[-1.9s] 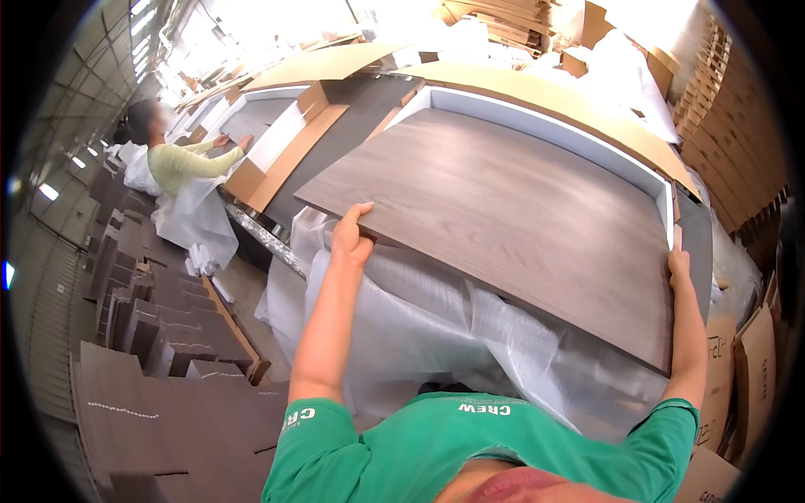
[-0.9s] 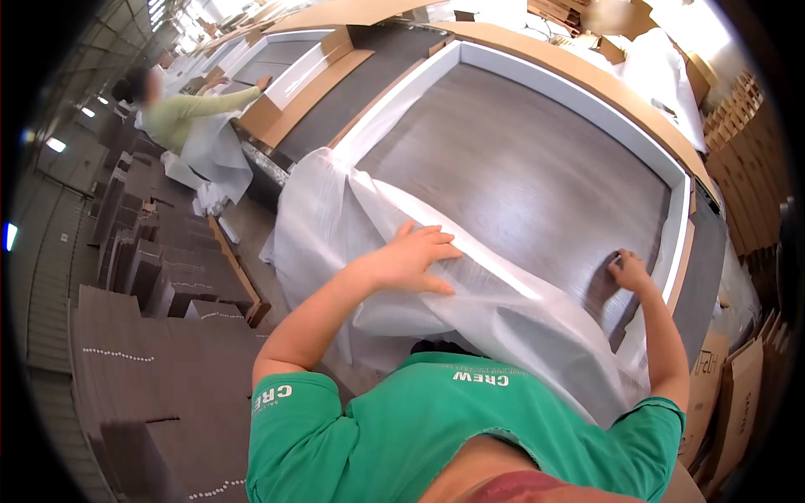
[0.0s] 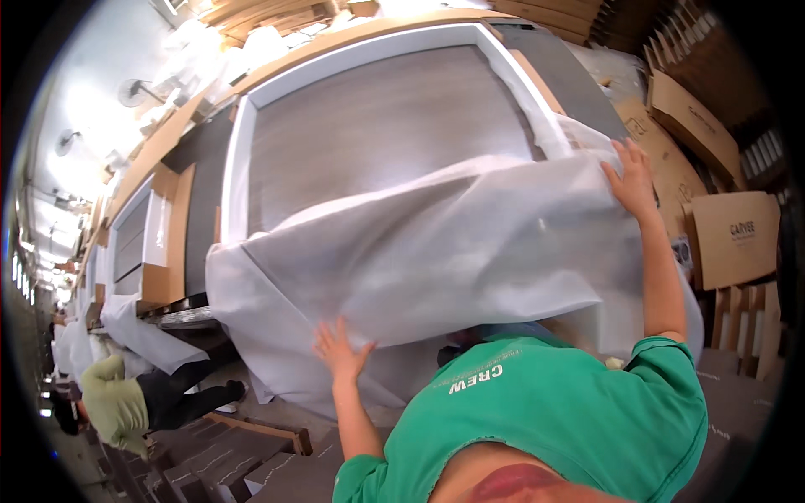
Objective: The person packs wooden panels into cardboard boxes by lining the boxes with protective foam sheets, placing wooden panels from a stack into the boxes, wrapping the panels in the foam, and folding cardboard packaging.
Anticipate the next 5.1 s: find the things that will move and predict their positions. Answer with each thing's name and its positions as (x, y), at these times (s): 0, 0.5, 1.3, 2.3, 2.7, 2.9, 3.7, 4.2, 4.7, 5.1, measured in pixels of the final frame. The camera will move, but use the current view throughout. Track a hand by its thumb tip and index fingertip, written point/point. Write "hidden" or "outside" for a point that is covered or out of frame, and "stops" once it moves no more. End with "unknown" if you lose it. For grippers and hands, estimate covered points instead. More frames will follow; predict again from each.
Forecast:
translucent white foam sheet: (434, 258) (457, 282) (472, 355) stops
foam-lined GARVEE cardboard box: (733, 239) (733, 239) (733, 239) (733, 239) (733, 239) (733, 239) (733, 239) (728, 240) (725, 235) (745, 221)
left hand: (371, 346)/(339, 320) (405, 392)/(388, 386) (505, 349)/(496, 355) (554, 325)/(543, 320) (609, 310)/(600, 305) (638, 295)/(630, 292) (710, 238)/(703, 235) (715, 296)/(707, 295) (735, 276)/(728, 275) (736, 264)/(736, 255)
right hand: (608, 166)/(618, 141) (606, 284)/(607, 285) (629, 361)/(628, 364) (662, 345)/(659, 349) (678, 339)/(676, 343) (685, 348)/(683, 349) (736, 287)/(734, 291) (730, 284)/(730, 293) (729, 284)/(727, 289) (736, 255)/(736, 258)

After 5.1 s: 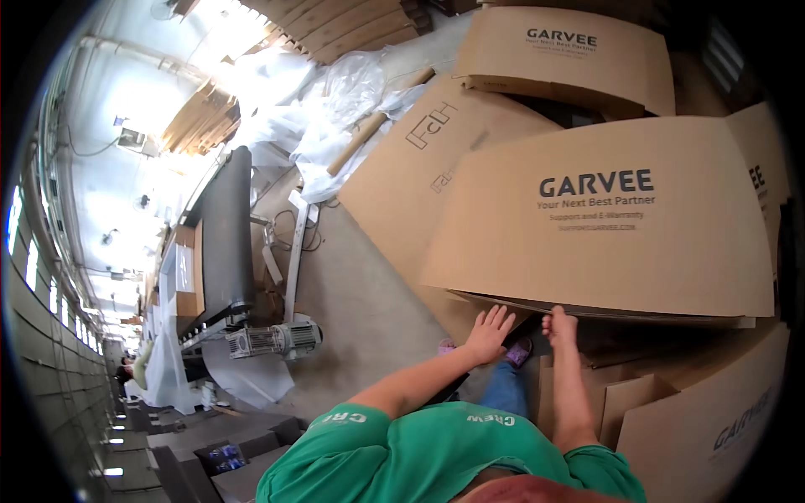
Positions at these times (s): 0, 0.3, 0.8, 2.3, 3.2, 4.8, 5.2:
foam-lined GARVEE cardboard box: (597, 220) (556, 237) (540, 272) (217, 275) (206, 252) (208, 251) (224, 249)
left hand: (503, 342)/(508, 321) (493, 341)/(494, 332) (469, 360)/(453, 352) (195, 347)/(188, 349) (216, 305)/(205, 303) (217, 304)/(205, 294) (219, 311)/(218, 307)
right hand: (556, 308)/(551, 316) (534, 327)/(529, 338) (519, 371)/(513, 379) unknown

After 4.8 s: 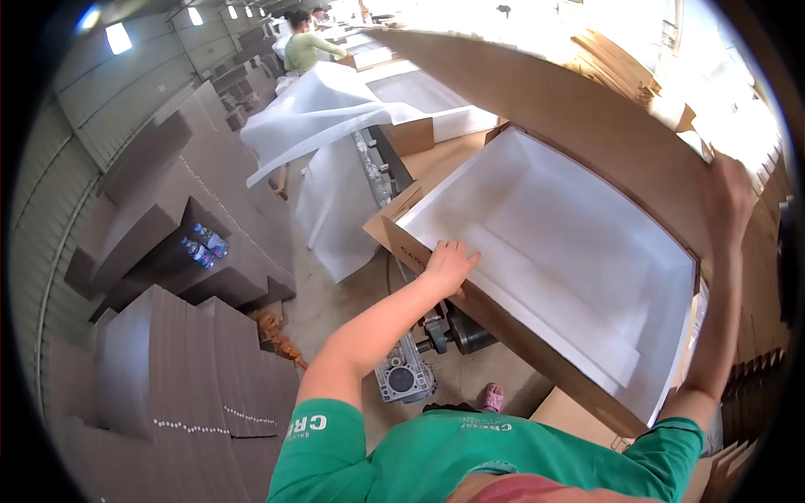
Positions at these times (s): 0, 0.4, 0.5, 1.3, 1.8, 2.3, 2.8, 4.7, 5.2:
foam-lined GARVEE cardboard box: (553, 264) (545, 262) (542, 254) (560, 247) (562, 260) (557, 261) (551, 256) (173, 450) (173, 450)
long white foam strip: (547, 302) (547, 302) (547, 302) (531, 279) (524, 309) (528, 312) (496, 279) hidden hidden
left hand: (459, 292)/(474, 258) (446, 295)/(451, 282) (441, 290)/(449, 281) (443, 275)/(457, 259) (438, 269)/(443, 255) (434, 264)/(438, 253) (432, 210)/(432, 210) unknown
right hand: (711, 165)/(710, 151) (654, 122)/(655, 99) (637, 143)/(643, 123) (546, 312)/(557, 284) (521, 309)/(527, 322) (598, 381)/(600, 398) (563, 382)/(559, 392) (74, 396)/(85, 396) (84, 354)/(88, 356)

